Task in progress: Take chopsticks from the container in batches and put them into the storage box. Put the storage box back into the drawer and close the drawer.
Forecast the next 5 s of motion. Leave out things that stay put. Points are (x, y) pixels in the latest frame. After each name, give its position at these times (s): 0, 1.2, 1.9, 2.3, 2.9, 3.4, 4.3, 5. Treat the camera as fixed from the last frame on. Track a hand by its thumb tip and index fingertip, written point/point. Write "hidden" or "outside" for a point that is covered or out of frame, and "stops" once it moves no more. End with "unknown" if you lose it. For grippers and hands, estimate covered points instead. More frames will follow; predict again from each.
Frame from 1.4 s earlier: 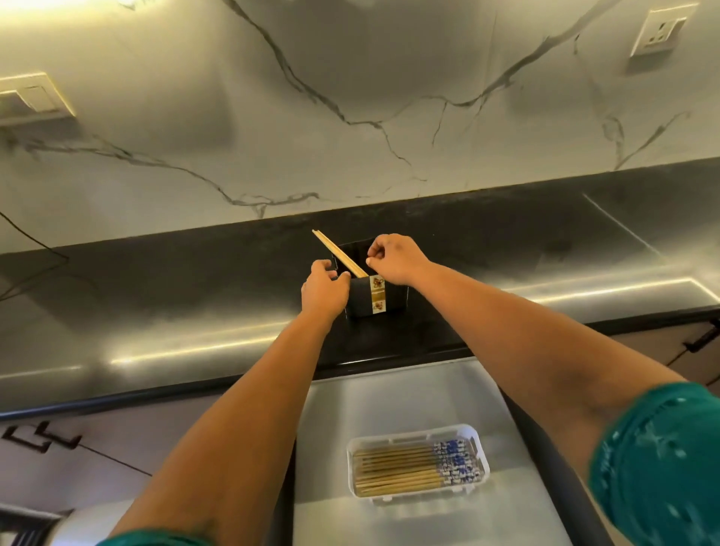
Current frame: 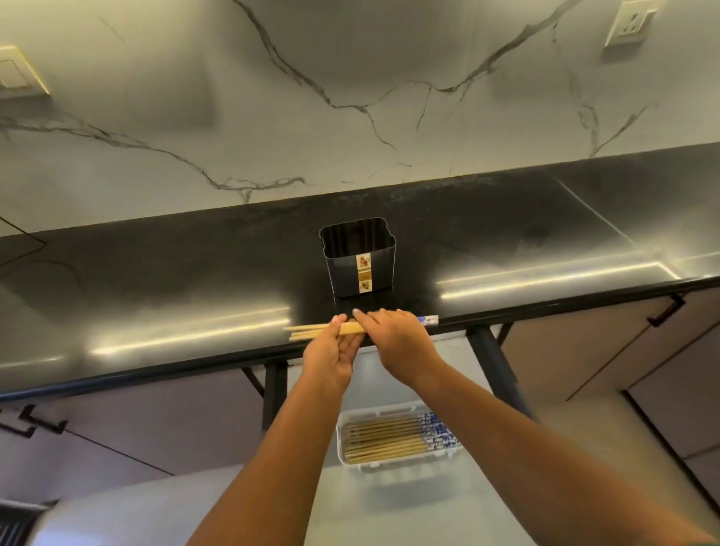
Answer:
bunch of wooden chopsticks: (362, 328) (410, 425) hidden hidden hidden hidden hidden hidden
left hand: (341, 319)/(349, 318) (321, 442)/(308, 442) (351, 439)/(338, 420) (402, 462)/(379, 433) (336, 419)/(334, 430) (330, 420)/(332, 430) (333, 415)/(330, 425) (327, 404)/(340, 423)
right hand: (373, 335)/(361, 305) (433, 427)/(423, 407) (413, 428)/(415, 412) (402, 448)/(413, 428) (467, 398)/(452, 416) (471, 394)/(457, 413) (473, 389)/(469, 404) (463, 382)/(457, 401)

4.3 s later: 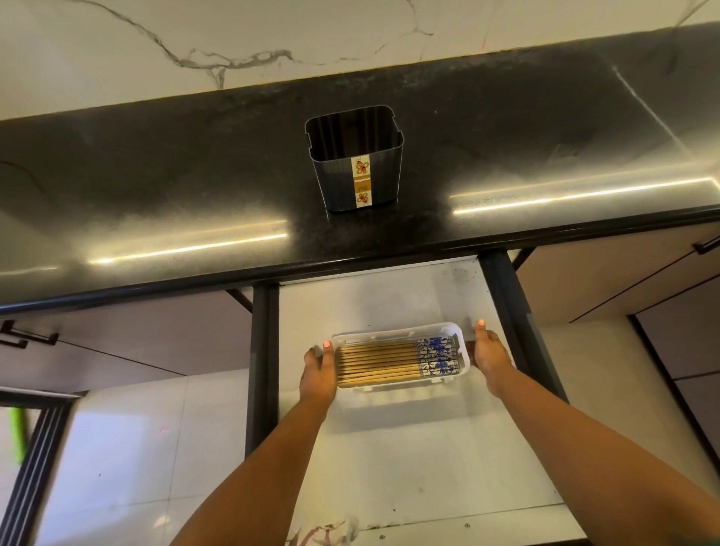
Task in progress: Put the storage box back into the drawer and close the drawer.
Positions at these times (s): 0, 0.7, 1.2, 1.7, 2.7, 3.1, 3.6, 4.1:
white plastic storage box: (399, 358) (398, 358) (396, 360) (396, 365) (418, 480) (418, 480) (418, 480) hidden
kitchen drawer with black handle: (405, 400) (405, 400) (405, 400) (405, 400) (416, 468) (412, 458) (389, 340) (380, 276)
left hand: (325, 342)/(323, 349) (319, 330)/(334, 347) (337, 370)/(339, 363) (334, 375)/(340, 373) outside outside (344, 460)/(344, 407) (319, 366)/(320, 317)
right hand: (480, 319)/(473, 333) (470, 312)/(460, 329) (452, 347)/(449, 343) (454, 353)/(458, 338) outside outside/(510, 538) (460, 450)/(466, 384) (436, 350)/(452, 302)

